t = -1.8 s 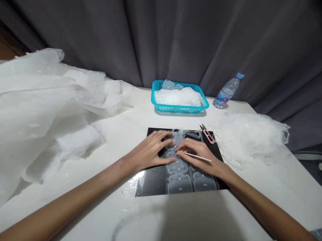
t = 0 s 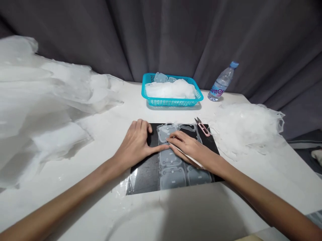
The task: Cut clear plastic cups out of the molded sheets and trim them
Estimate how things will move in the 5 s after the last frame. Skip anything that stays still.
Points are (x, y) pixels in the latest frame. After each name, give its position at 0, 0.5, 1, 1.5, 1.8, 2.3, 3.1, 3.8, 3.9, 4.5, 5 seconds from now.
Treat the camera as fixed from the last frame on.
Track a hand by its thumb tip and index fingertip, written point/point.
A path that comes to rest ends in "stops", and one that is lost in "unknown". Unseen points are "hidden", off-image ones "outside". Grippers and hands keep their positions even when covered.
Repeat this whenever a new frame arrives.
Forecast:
white craft knife: (186, 155) (207, 124) (194, 155) (192, 152) (191, 148) (180, 150) (196, 149) (198, 156) (198, 155) (197, 145) (206, 137)
clear molded plastic sheet: (182, 157) (185, 158) (187, 162) (187, 162) (187, 162) (187, 162) (187, 162) (187, 162) (187, 162) (185, 157) (183, 154)
clear plastic cup: (167, 133) (182, 121) (163, 137) (164, 135) (164, 136) (163, 137) (166, 137) (166, 142) (166, 142) (162, 136) (165, 129)
left hand: (168, 147)/(154, 136) (169, 144)/(159, 152) (169, 131)/(173, 146) (170, 137)/(176, 139) (171, 139)/(174, 139) (177, 144)/(174, 146) (176, 146)/(176, 147) (176, 149)/(174, 153) (175, 149)/(174, 153) (173, 141)/(175, 141) (175, 153)/(180, 135)
right hand: (172, 147)/(165, 145) (189, 120)/(187, 124) (175, 148)/(169, 145) (183, 135)/(177, 133) (177, 141)/(176, 142) (176, 142)/(178, 145) (179, 143)/(181, 146) (183, 145)/(187, 146) (183, 145)/(186, 145) (192, 138)/(191, 138) (202, 125)/(196, 128)

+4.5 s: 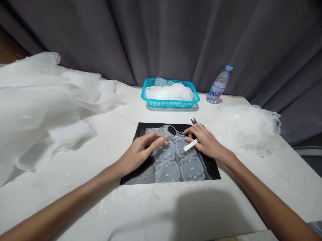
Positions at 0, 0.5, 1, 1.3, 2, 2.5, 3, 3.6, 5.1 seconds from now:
white craft knife: (191, 145) (198, 136) (207, 158) (205, 158) (201, 162) (202, 160) (201, 160) (202, 160) (212, 151)
clear plastic cup: (157, 135) (160, 127) stops
clear plastic cup: (185, 148) (185, 148) (185, 148) (185, 148) (185, 148) (185, 148) (185, 148) (185, 148) (183, 134)
left hand: (165, 138)/(168, 140) (167, 151)/(174, 135) (178, 164)/(182, 145) (183, 166)/(182, 142) (185, 166)/(181, 140) (185, 166)/(181, 138) (185, 167)/(182, 139) (185, 168)/(182, 138) (180, 135)/(173, 144)
right hand: (186, 138)/(185, 138) (194, 125)/(190, 128) (187, 152)/(186, 152) (187, 152)/(186, 153) (187, 152)/(185, 154) (187, 153)/(183, 153) (186, 152)/(184, 153) (187, 153)/(183, 153) (191, 142)/(184, 139)

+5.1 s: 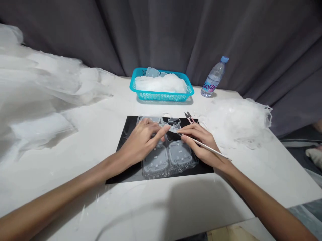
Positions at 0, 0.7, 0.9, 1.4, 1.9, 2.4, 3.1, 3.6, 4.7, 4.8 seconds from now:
white craft knife: (205, 146) (208, 149) (198, 147) (203, 144) (196, 150) (202, 142) (189, 164) (179, 161) (208, 120) (214, 116)
clear plastic cup: (174, 129) (175, 133) (175, 132) (176, 130) (174, 133) (175, 138) (177, 142) (177, 138) (199, 123) (208, 125)
left hand: (171, 130)/(164, 140) (175, 132)/(176, 135) (175, 131)/(178, 134) (179, 133)/(178, 137) (181, 134)/(178, 137) (181, 138)/(182, 137) (178, 135)/(180, 140) (180, 136)/(176, 148) (167, 133)/(163, 137) (164, 131)/(160, 135)
right hand: (183, 137)/(176, 134) (196, 129)/(187, 131) (188, 134)/(184, 138) (186, 136)/(184, 135) (185, 139)/(182, 137) (188, 139)/(185, 139) (181, 149)/(179, 133) (177, 144)/(172, 138) (205, 113)/(203, 118) (212, 111)/(211, 116)

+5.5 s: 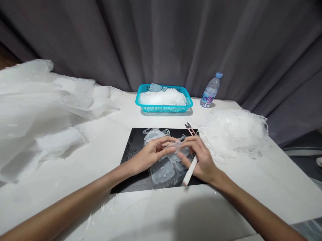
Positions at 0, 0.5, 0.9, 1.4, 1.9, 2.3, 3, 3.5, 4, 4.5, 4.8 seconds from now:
white craft knife: (190, 170) (193, 144) (186, 145) (197, 149) (186, 144) (191, 147) stops
clear plastic cup: (177, 147) (175, 151) (173, 154) (178, 149) (181, 150) (182, 156) (183, 162) (184, 162) (241, 110) (246, 108) (250, 115)
left hand: (177, 148)/(181, 143) (178, 148)/(178, 147) (179, 148)/(179, 149) (177, 152)/(182, 149) (176, 152)/(177, 152) (181, 151)/(176, 152) (180, 157)/(174, 158) (181, 157)/(173, 159) (168, 156)/(170, 139) (164, 155)/(167, 136) (164, 156)/(166, 137)
right hand: (179, 155)/(179, 148) (186, 143)/(190, 138) (186, 140)/(187, 142) (186, 151)/(184, 149) (188, 152)/(185, 151) (194, 136)/(191, 137) (189, 155)/(189, 154) (189, 153)/(189, 154) (247, 109)/(248, 111) (258, 108)/(257, 106) (257, 113)/(257, 110)

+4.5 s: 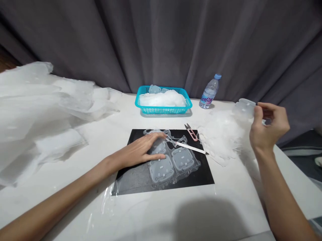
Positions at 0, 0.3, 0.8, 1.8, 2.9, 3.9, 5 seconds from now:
white craft knife: (191, 148) (191, 148) (188, 147) (204, 142) (200, 173) (198, 179) (205, 169)
clear molded plastic sheet: (171, 157) (171, 157) (170, 157) (162, 151) stops
clear plastic cup: (245, 108) (249, 115) hidden hidden hidden hidden hidden
clear plastic cup: (183, 159) (183, 159) (183, 159) (173, 154) stops
left hand: (164, 157)/(167, 137) (164, 157)/(166, 138) (162, 162)/(165, 148) (157, 155)/(163, 146) (169, 188)/(176, 170) (170, 188)/(176, 171) (169, 193)/(177, 169)
right hand: (257, 108)/(255, 106) (255, 114)/(256, 111) (198, 147)/(199, 144) (197, 154)/(201, 151) (181, 168)/(178, 170) (180, 169)/(176, 170) (187, 168)/(181, 169)

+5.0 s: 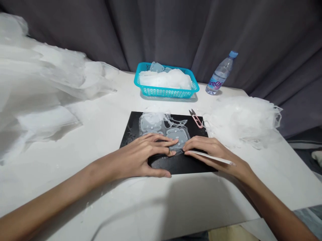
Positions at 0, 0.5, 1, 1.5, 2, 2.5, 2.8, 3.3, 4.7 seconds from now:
white craft knife: (209, 157) (201, 163) (203, 143) (204, 163) (201, 154) (206, 150) (206, 154) (192, 148) (182, 163)
clear molded plastic sheet: (163, 135) (163, 135) (164, 133) (161, 129) (161, 129) (161, 129) (161, 129) (161, 129) (162, 145)
clear plastic cup: (177, 137) (177, 137) (179, 128) (175, 133) (174, 137) (175, 136) (173, 138) (173, 144) hidden
left hand: (169, 178)/(178, 155) (170, 171)/(176, 156) (167, 170)/(175, 155) (173, 132)/(176, 148) (173, 139)/(177, 138) (174, 138)/(178, 137) (178, 140)/(177, 140) (183, 145)/(179, 145) (166, 144)/(171, 136)
right hand: (190, 154)/(184, 155) (182, 154)/(176, 150) (190, 129)/(184, 126) (182, 151)/(171, 142) (184, 141)/(185, 144) (185, 143)/(183, 145) (183, 145)/(180, 148) (187, 142)/(184, 144) (177, 145)/(174, 142)

